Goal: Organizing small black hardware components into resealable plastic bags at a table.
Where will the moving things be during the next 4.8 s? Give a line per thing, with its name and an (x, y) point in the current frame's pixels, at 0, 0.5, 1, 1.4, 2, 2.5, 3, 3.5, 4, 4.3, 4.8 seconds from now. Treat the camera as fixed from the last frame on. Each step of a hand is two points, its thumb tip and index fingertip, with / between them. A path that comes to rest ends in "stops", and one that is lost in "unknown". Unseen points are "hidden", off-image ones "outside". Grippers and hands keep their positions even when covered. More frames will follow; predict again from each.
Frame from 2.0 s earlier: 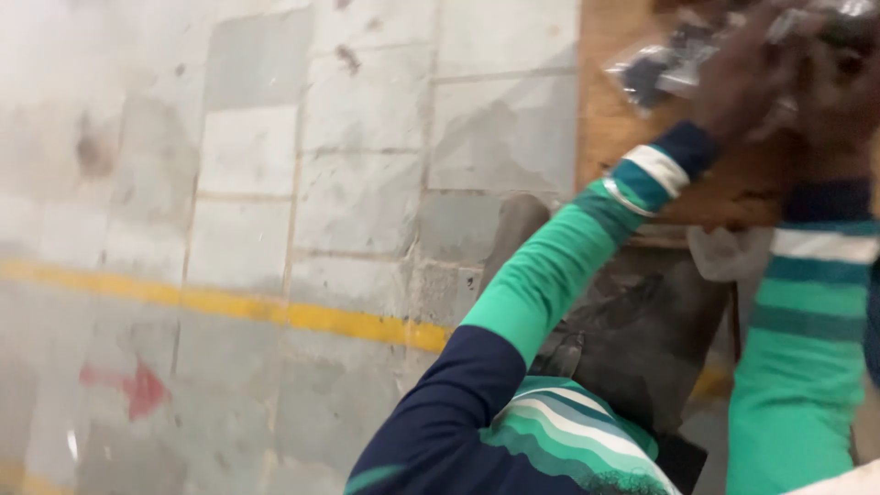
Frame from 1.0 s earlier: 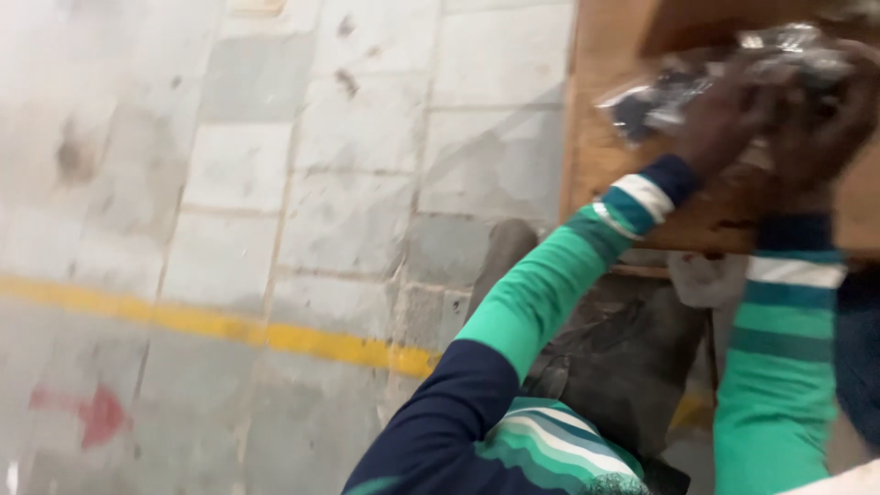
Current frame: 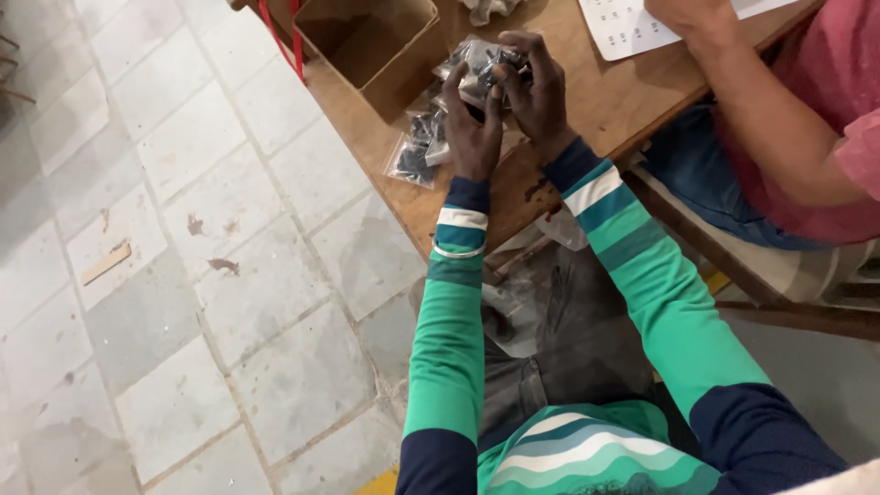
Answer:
clear zip bag of small black parts: (487, 74) (490, 79) (492, 85) (489, 91) (475, 89) stops
left hand: (494, 87)/(462, 61) (504, 96)/(463, 60) (514, 106)/(486, 55) (503, 114)/(485, 64) (483, 93)/(468, 85) (480, 92)/(465, 75) (484, 92)/(475, 87) (484, 90)/(475, 87) (481, 95)/(477, 86) (489, 102)/(479, 83) (493, 103)/(478, 81)
right hand: (496, 61)/(505, 36) (506, 61)/(507, 41) (504, 71)/(501, 50) (500, 72)/(503, 45) (493, 87)/(497, 51) (488, 106)/(486, 71) (494, 94)/(497, 78) (492, 91)/(501, 79) (489, 94)/(498, 79) (498, 89)/(499, 68) (493, 88)/(496, 59)

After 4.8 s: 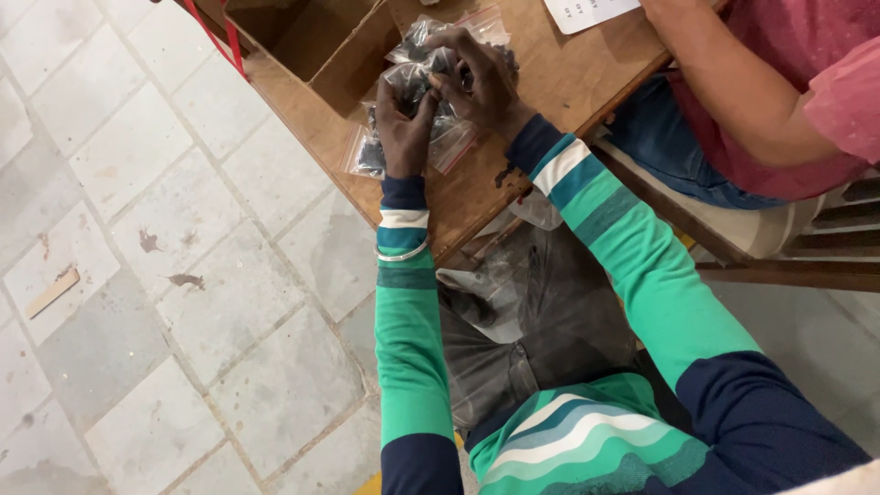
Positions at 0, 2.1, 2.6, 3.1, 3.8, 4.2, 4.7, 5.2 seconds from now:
clear zip bag of small black parts: (419, 78) hidden hidden (419, 92) (419, 98) (420, 97) (414, 93) (412, 96)

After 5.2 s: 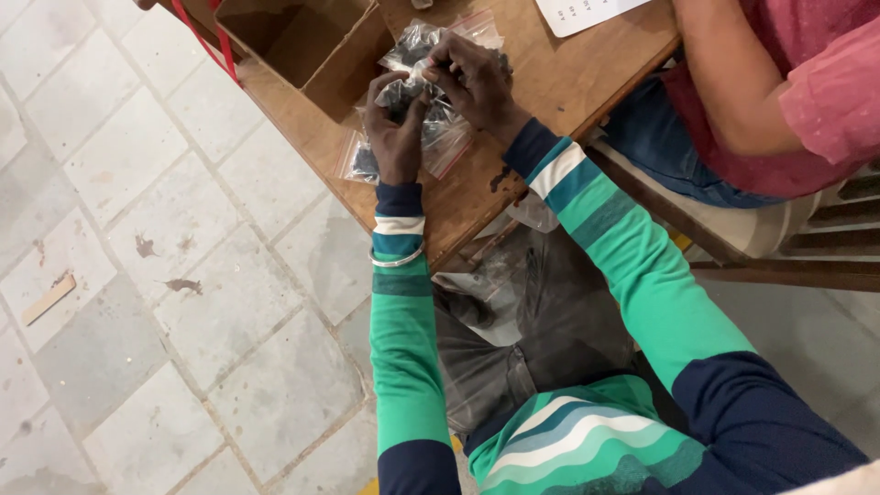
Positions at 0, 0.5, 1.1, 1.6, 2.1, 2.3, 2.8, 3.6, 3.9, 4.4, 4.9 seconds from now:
clear zip bag of small black parts: (410, 89) (408, 91) (399, 88) (401, 88) (395, 89) (395, 90) (395, 88) (391, 85) (394, 81) (400, 77) (403, 75)
left hand: (427, 93)/(408, 76) (424, 91)/(405, 77) (416, 86)/(397, 74) (415, 87)/(397, 74) (409, 85)/(389, 73) (405, 83)/(386, 74) (406, 83)/(388, 72) (398, 80)/(384, 76) (392, 79)/(386, 75) (395, 78)/(397, 73) (404, 80)/(395, 67)
right hand: (425, 68)/(437, 63) (424, 73)/(439, 68) (421, 73)/(432, 68) (420, 74)/(430, 68) (417, 75)/(427, 68) (417, 76)/(428, 68) (418, 74)/(430, 66) (412, 100)/(418, 67) (409, 106)/(417, 75) (415, 97)/(420, 72) (417, 88)/(425, 62)

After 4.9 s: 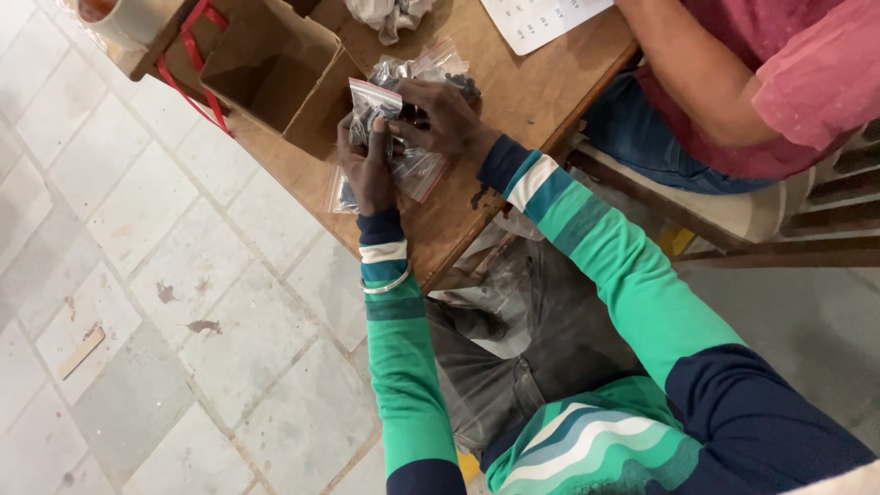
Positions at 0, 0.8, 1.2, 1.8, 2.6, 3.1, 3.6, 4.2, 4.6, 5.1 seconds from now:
right hand: (389, 125)/(394, 101) (388, 122)/(397, 105) (390, 113)/(389, 99) (392, 119)/(397, 105) (397, 119)/(396, 104) (393, 125)/(384, 105) (393, 123)/(394, 110) (393, 108)/(395, 95) (396, 112)/(395, 92) (392, 102)/(393, 79)

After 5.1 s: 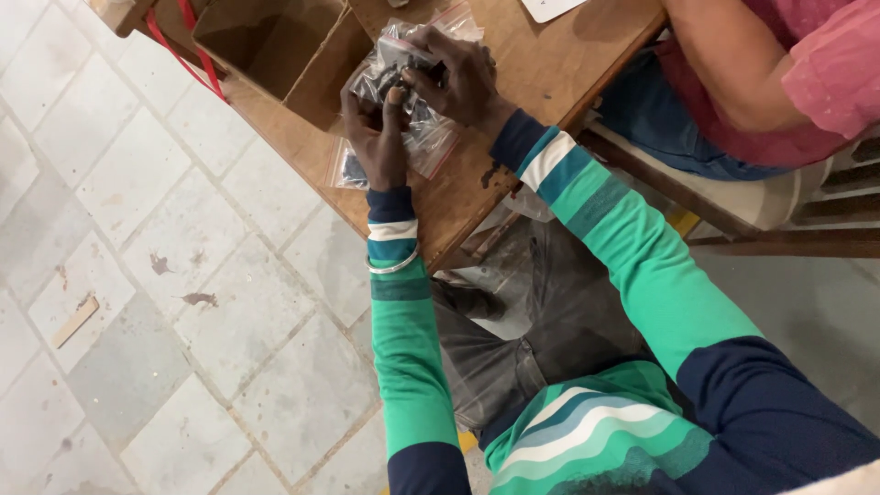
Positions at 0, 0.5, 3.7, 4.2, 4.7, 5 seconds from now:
clear zip bag of small black parts: (393, 71) (388, 77) hidden hidden (417, 76) (393, 88)

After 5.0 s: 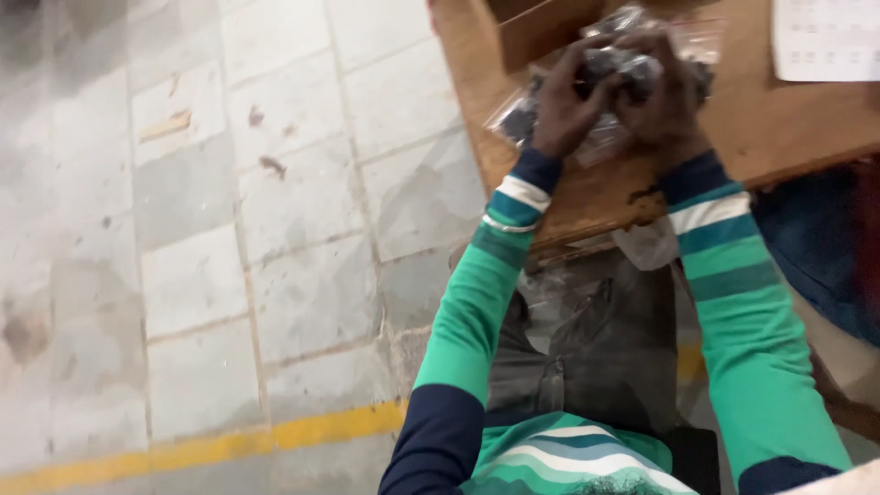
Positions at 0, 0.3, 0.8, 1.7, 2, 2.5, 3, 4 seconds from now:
left hand: (619, 78)/(611, 38) (610, 76)/(604, 40) (607, 75)/(598, 41) (601, 68)/(590, 42) (602, 68)/(589, 38) (606, 73)/(593, 40) (611, 73)/(602, 62) (610, 73)/(602, 64)
right hand: (616, 77)/(628, 49) (604, 84)/(621, 43) (603, 84)/(614, 41) (599, 87)/(612, 39) (602, 81)/(608, 41) (608, 76)/(611, 39) (608, 71)/(617, 37) (610, 74)/(619, 39)

